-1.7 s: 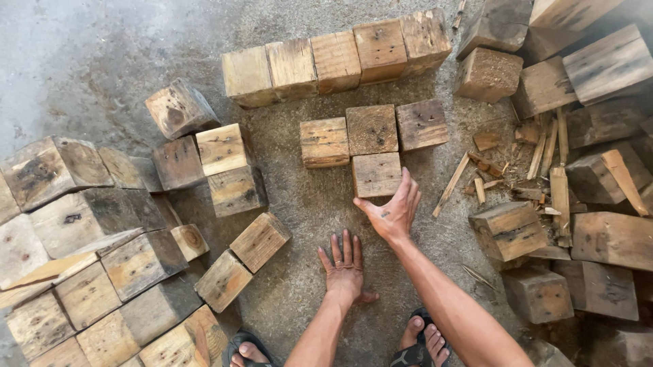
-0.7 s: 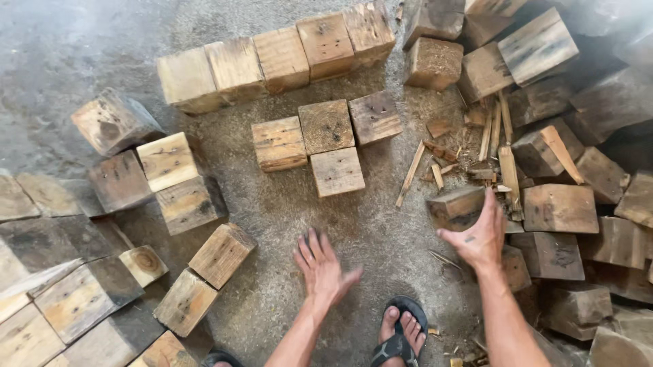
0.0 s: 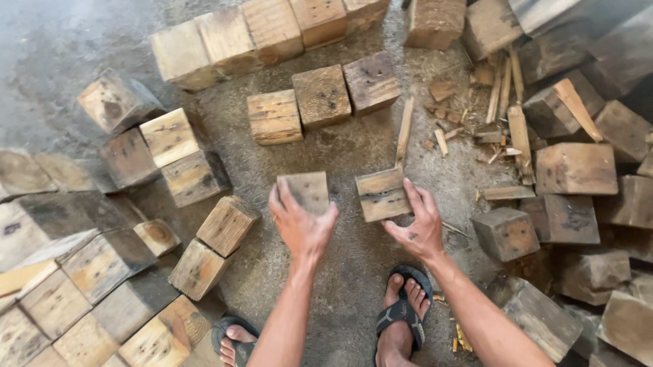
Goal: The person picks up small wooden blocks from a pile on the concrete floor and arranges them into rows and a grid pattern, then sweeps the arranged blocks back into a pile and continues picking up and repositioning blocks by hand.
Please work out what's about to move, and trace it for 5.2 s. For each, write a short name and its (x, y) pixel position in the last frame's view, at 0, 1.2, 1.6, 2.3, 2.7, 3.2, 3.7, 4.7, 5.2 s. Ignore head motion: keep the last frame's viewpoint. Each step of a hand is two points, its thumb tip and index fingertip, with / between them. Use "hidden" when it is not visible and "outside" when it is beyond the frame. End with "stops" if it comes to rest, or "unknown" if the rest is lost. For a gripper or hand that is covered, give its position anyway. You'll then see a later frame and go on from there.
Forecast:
tan wooden block with nail holes: (304, 196) (309, 207) (316, 214) (316, 216) (327, 259) (329, 260) (319, 261) stops
brown wooden block with a dark streak: (384, 195) (352, 198) (358, 212) (363, 200) (263, 172) (236, 167) (232, 166) (367, 182) (365, 178)
grey stained wooden block: (195, 178) (195, 178) (195, 178) (195, 178) (195, 178) (195, 178) (195, 178) (318, 186) (320, 186)
left hand: (334, 204)/(280, 178) (307, 235)/(298, 183) (323, 224)/(305, 176) (319, 250)/(296, 192) (311, 290)/(317, 235) (314, 291)/(320, 233) (300, 244)/(280, 208) (319, 194)/(295, 193) (320, 194)/(290, 187)
right hand: (386, 223)/(408, 179) (365, 229)/(362, 167) (372, 235)/(369, 181) (371, 229)/(380, 171) (284, 195)/(273, 139) (266, 182)/(246, 161) (264, 189)/(250, 160) (372, 203)/(386, 179) (367, 199)/(389, 175)

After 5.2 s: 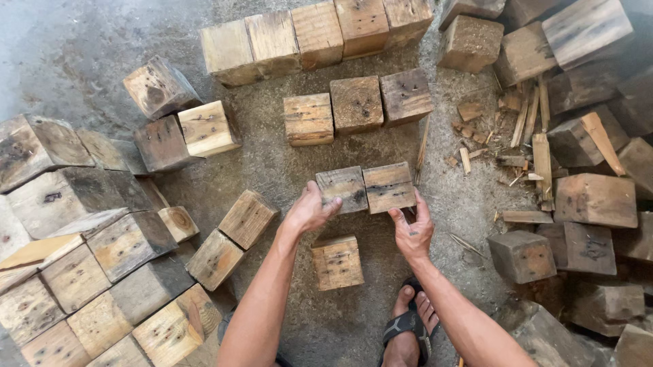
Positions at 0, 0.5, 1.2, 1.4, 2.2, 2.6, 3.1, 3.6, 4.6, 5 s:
brown wooden block with a dark streak: (389, 188) (389, 185) (397, 209) (397, 209) (398, 211) (395, 211) (396, 211) (399, 210) (414, 207) (414, 205)
grey stained wooden block: (342, 191) (342, 190) (356, 209) (356, 209) (359, 209) (359, 208) (359, 208) (359, 208) (359, 208) (371, 206)
pale yellow wooden block: (208, 129) (208, 129) (208, 129) (208, 129) (208, 129) (208, 129) (250, 150) (317, 207) (324, 203) (327, 205)
left hand: (342, 199)/(311, 189) (342, 199)/(312, 186) (343, 235)/(346, 182) (343, 237)/(344, 181) (341, 234)/(348, 181) (296, 172)/(282, 124) (246, 172)/(252, 119) (314, 223)/(331, 177) (349, 234)/(345, 178) (338, 236)/(339, 174)
right hand: (390, 208)/(412, 187) (389, 206)/(410, 190) (403, 236)/(401, 186) (404, 235)/(400, 184) (403, 235)/(398, 181) (394, 237)/(396, 179) (402, 229)/(397, 182) (404, 234)/(400, 183) (417, 225)/(410, 178) (405, 238)/(433, 174)

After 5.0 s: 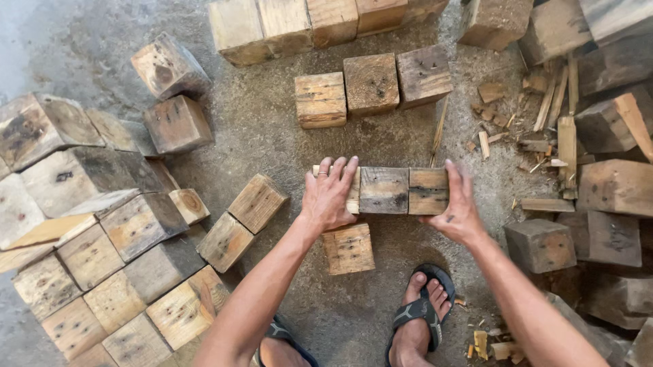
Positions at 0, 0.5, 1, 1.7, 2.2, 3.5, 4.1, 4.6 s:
brown wooden block with a dark streak: (428, 191) (414, 164) (289, 151) (153, 267) (104, 233) (94, 236) stops
grey stained wooden block: (384, 191) (347, 162) (217, 176) (118, 301) (64, 264) (42, 272) stops
pale yellow wooden block: (338, 190) (274, 170) (128, 214) (64, 339) (17, 296) (2, 304) stops
left hand: (349, 221)/(351, 158) (299, 184)/(308, 126) (154, 208)/(158, 153) (121, 351)/(55, 278) (80, 303)/(29, 262) (345, 277)/(357, 218) (273, 243)/(241, 186) (270, 234)/(240, 184)
right hand: (418, 224)/(450, 159) (417, 181)/(419, 117) (270, 146)/(299, 106) (183, 294)/(167, 204) (139, 256)/(126, 203) (405, 292)/(401, 260) (402, 287)/(403, 267) (400, 286)/(403, 264)

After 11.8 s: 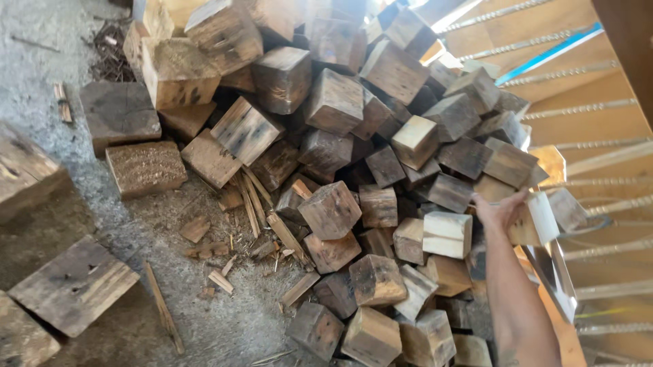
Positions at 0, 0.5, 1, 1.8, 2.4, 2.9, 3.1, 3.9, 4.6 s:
yellow-orange wooden block: (496, 193) (496, 211) (359, 301) outside outside outside outside (224, 342) (229, 339)
dark grey wooden block with a rust patch: (315, 329) (315, 329) (315, 329) (315, 331) (244, 354) outside outside (263, 330) (268, 329)
right hand: (473, 194)/(531, 188) (495, 213)/(526, 205) (378, 321)/(380, 267) (317, 358)/(326, 301) outside/(238, 330) outside/(244, 338) outside/(236, 344) (271, 350)/(258, 302) (483, 247)/(508, 250)

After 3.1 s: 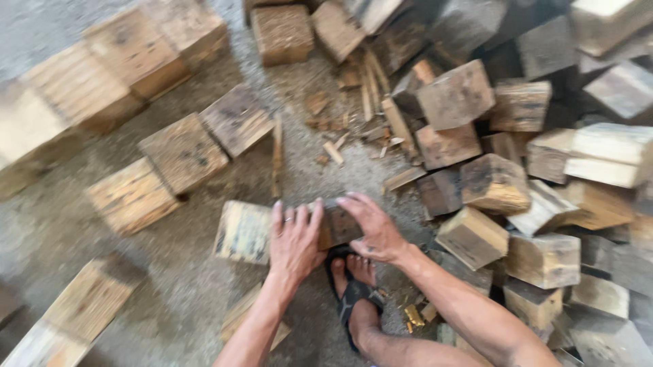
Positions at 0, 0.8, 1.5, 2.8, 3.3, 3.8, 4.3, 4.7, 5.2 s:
whitish wooden block with blue-grey stains: (246, 232) (246, 232) (246, 232) (246, 232) (246, 232) (246, 232) (234, 229) (220, 225) (220, 225)
yellow-orange wooden block: (311, 227) (332, 200) (336, 199) (334, 201) stops
dark grey wooden block with a rust patch: (344, 221) (365, 198) stops
smooth orange-brown wooden block: (597, 205) (597, 205) (597, 205) (585, 208) outside (322, 271) (295, 248) (279, 264) (274, 267)
left hand: (321, 251)/(319, 197) (348, 222)/(348, 173) (350, 223)/(350, 171) (349, 225)/(348, 170) (312, 242)/(293, 195) (243, 280)/(219, 212) (215, 262)/(218, 198) (274, 349)/(230, 298) (233, 328)/(211, 269)
right hand: (354, 241)/(342, 200) (369, 218)/(363, 173) outside (582, 225)/(608, 193) outside (336, 267)/(331, 241) (305, 248)/(312, 223) (292, 268)/(295, 235) (286, 303)/(289, 235)

